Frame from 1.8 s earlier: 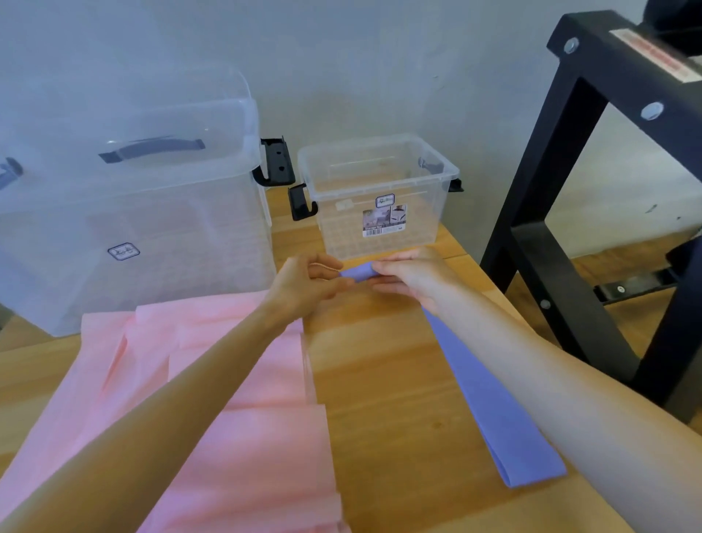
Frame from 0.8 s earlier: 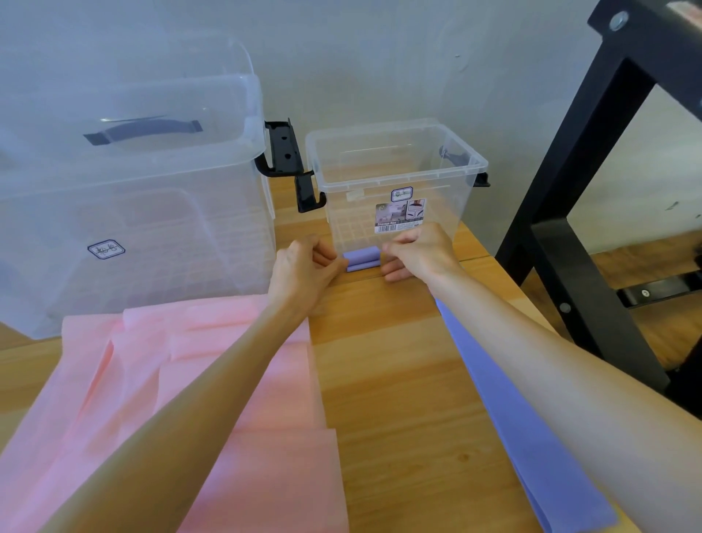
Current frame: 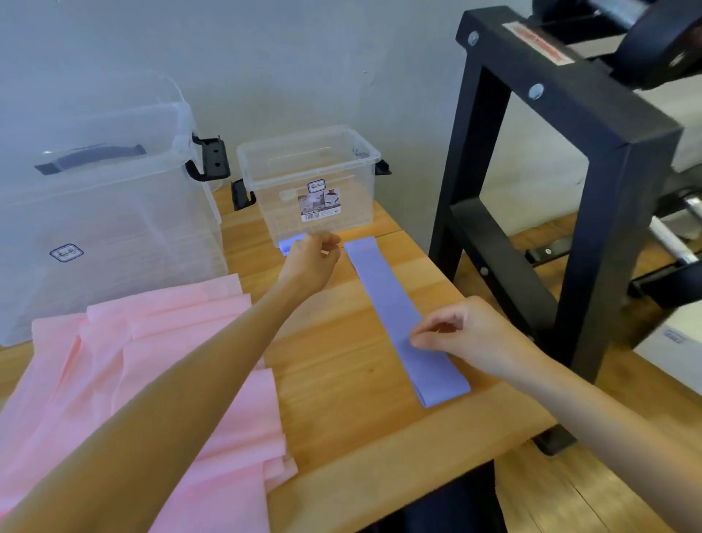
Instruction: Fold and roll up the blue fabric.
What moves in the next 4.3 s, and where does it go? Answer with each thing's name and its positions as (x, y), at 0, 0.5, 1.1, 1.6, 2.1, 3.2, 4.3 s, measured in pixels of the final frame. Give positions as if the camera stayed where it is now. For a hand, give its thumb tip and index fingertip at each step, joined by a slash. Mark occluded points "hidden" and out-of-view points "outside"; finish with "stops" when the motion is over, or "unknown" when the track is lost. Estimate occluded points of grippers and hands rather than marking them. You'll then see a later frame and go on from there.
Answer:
blue fabric band: (399, 316) (411, 314) (359, 349) (345, 360) (339, 372) (337, 395) (333, 389)
left hand: (333, 247)/(335, 236) (354, 247)/(354, 247) (315, 261)/(308, 248) (308, 273)/(302, 258) (360, 453)/(359, 439) (349, 464)/(356, 466) (335, 456)/(328, 472)
right hand: (409, 340)/(405, 340) (441, 402)/(442, 397) (378, 456)/(392, 471) (393, 456)/(394, 461) (387, 463)/(386, 458) (376, 451)/(389, 460) (374, 441)/(392, 450)

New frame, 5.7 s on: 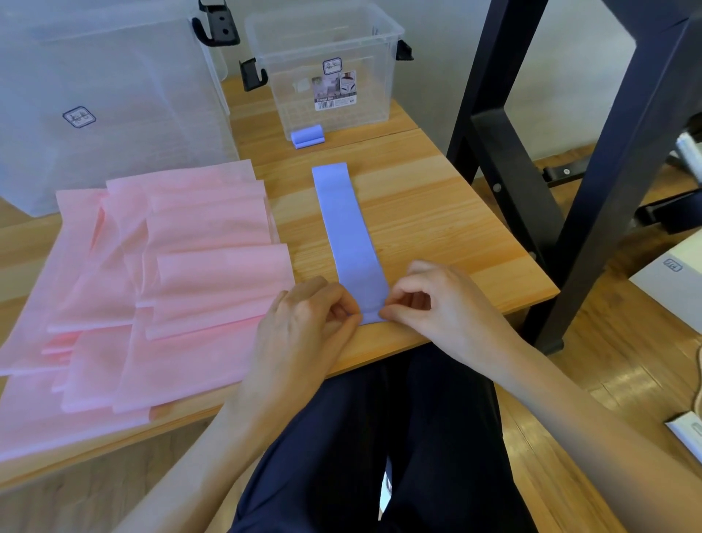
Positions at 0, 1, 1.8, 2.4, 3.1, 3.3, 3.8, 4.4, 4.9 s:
blue fabric band: (351, 244) (355, 249) (352, 244) (350, 238) (349, 230) (351, 230) (351, 230) (354, 230) (353, 235)
left hand: (354, 315)/(355, 318) (354, 326)/(355, 320) (348, 302)/(353, 300) (344, 294)/(350, 278) (337, 277)/(343, 268) (342, 280)/(343, 272) (342, 279)/(350, 267) (336, 284)/(349, 254) (336, 255)/(352, 248)
right hand: (377, 308)/(385, 311) (379, 313)/(382, 314) (378, 300)/(380, 297) (380, 291)/(380, 281) (375, 273)/(374, 255) (375, 277)/(375, 261) (378, 276)/(377, 258) (375, 278)/(372, 263) (373, 273)/(368, 263)

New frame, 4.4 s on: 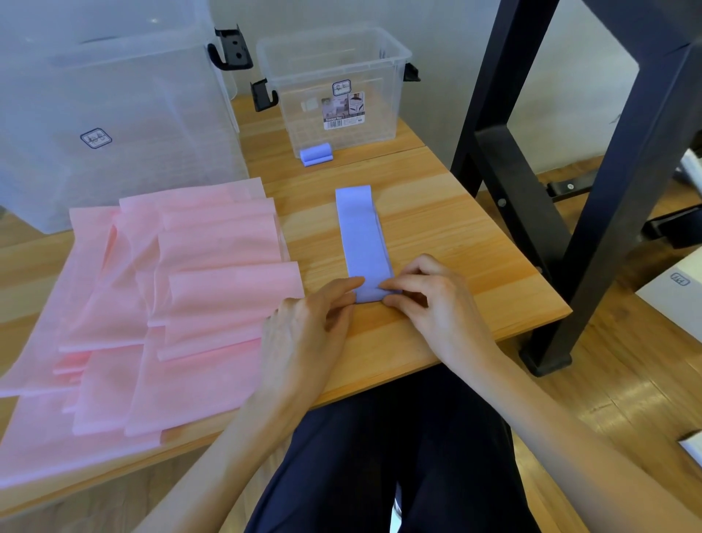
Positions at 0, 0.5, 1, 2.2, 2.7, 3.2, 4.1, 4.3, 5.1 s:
blue fabric band: (364, 249) (363, 254) (366, 264) (374, 275) (378, 281) (386, 288) stops
left hand: (346, 303)/(360, 274) (347, 275)/(363, 267) (365, 286)/(383, 276) (376, 294)/(394, 282) (380, 294)/(393, 282) (378, 298)/(394, 284) (375, 298)/(393, 284) (372, 291)/(387, 276) (372, 292)/(386, 276)
right hand: (385, 296)/(382, 281) (383, 293)/(379, 282) (362, 306)/(390, 285) (396, 315)/(394, 313) (400, 316)/(406, 294) (403, 313)/(410, 304) (400, 308)/(412, 302) (397, 316)/(403, 303) (397, 310)/(399, 292)

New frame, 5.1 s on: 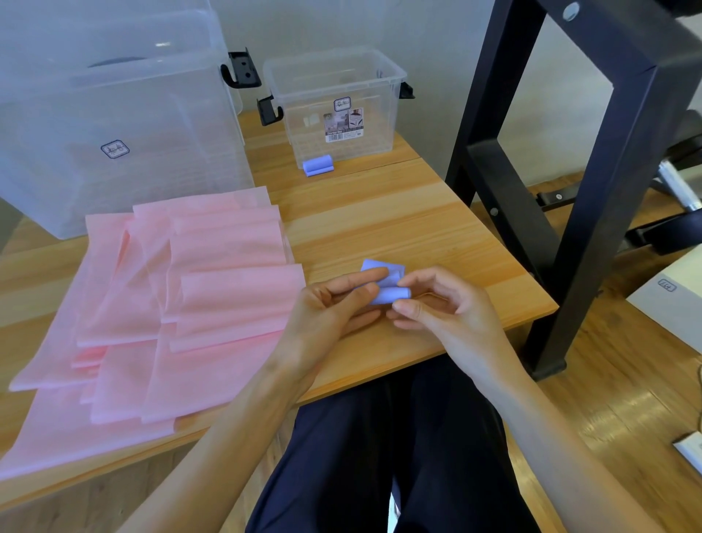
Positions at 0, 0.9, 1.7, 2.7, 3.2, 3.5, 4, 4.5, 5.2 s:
blue fabric band: (386, 287) (376, 298) (384, 297) (380, 300) (378, 288) (377, 284) (385, 286) (385, 286) (372, 285)
left hand: (373, 288)/(386, 273) (373, 288)/(381, 264) (378, 291)/(390, 269) (372, 292)/(381, 270) (371, 291)/(383, 265) (376, 293)/(380, 260) (380, 293)/(389, 268) (381, 294)/(387, 271) (373, 272)/(381, 278)
right hand: (396, 304)/(398, 288) (393, 316)/(400, 309) (399, 302)/(407, 295) (397, 317)/(391, 307) (397, 307)/(408, 290) (392, 305)/(391, 288) (392, 293)/(389, 306) (391, 299)/(387, 291) (376, 315)/(388, 290)

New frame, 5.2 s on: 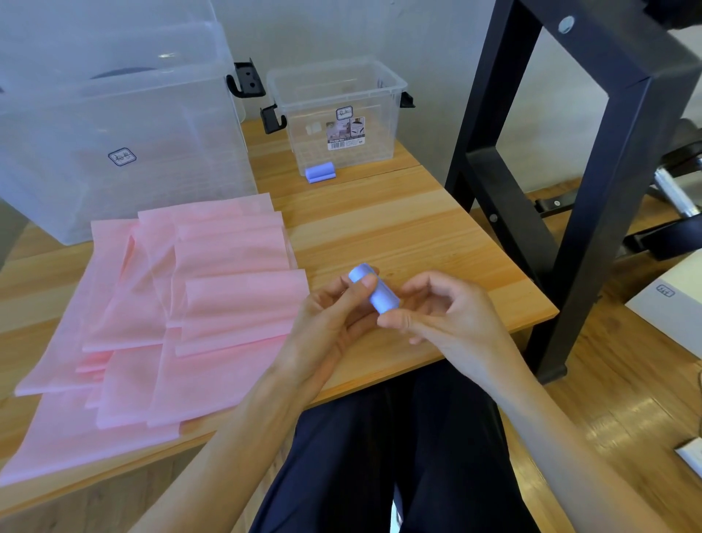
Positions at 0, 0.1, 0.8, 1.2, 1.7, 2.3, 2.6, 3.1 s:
blue fabric band: (375, 289) (372, 294) (379, 292) (372, 258) (356, 170) (352, 167) stops
left hand: (376, 276)/(384, 283) (374, 278)/(388, 284) (385, 280)/(404, 286) (384, 247)/(380, 258) (335, 181)/(334, 170) (346, 193)/(341, 173) (347, 192)/(341, 170) (320, 196)/(319, 176)
right hand: (380, 319)/(391, 294) (375, 339)/(385, 263) (356, 335)/(368, 246) (384, 242)/(378, 241) (364, 165)/(368, 166) (357, 157)/(366, 160) (357, 161)/(364, 160) (360, 167)/(362, 168)

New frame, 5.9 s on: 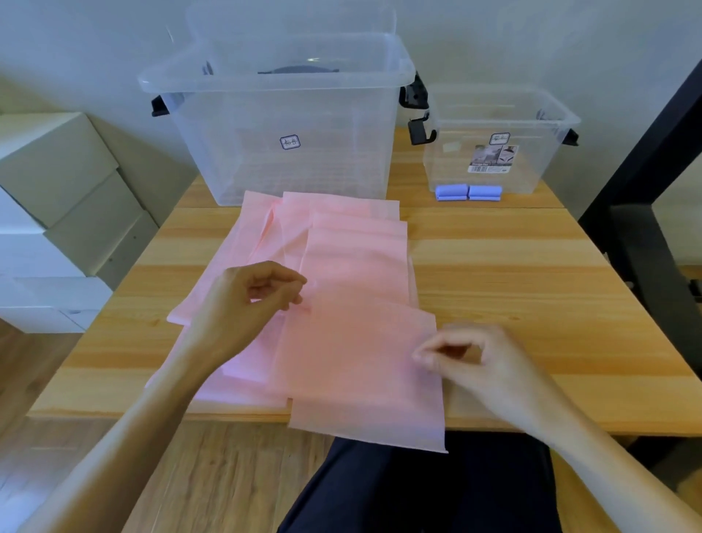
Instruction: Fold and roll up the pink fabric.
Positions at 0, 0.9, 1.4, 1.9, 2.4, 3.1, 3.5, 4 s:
pink fabric sheet: (360, 335) (365, 323) (370, 307) (371, 322) (369, 325) (374, 316) (375, 362) (351, 381)
left hand: (295, 285)/(303, 285) (312, 238)/(314, 241) (316, 173)/(315, 180) (327, 217)/(321, 206) (337, 233)/(324, 227) (316, 202)/(311, 176) (252, 307)/(255, 296) (297, 256)/(297, 257)
right hand: (414, 364)/(410, 369) (393, 233)/(392, 236) (409, 179)/(410, 196) (401, 233)/(416, 215) (406, 230)/(415, 226) (437, 196)/(436, 194) (514, 324)/(523, 313) (438, 269)/(433, 263)

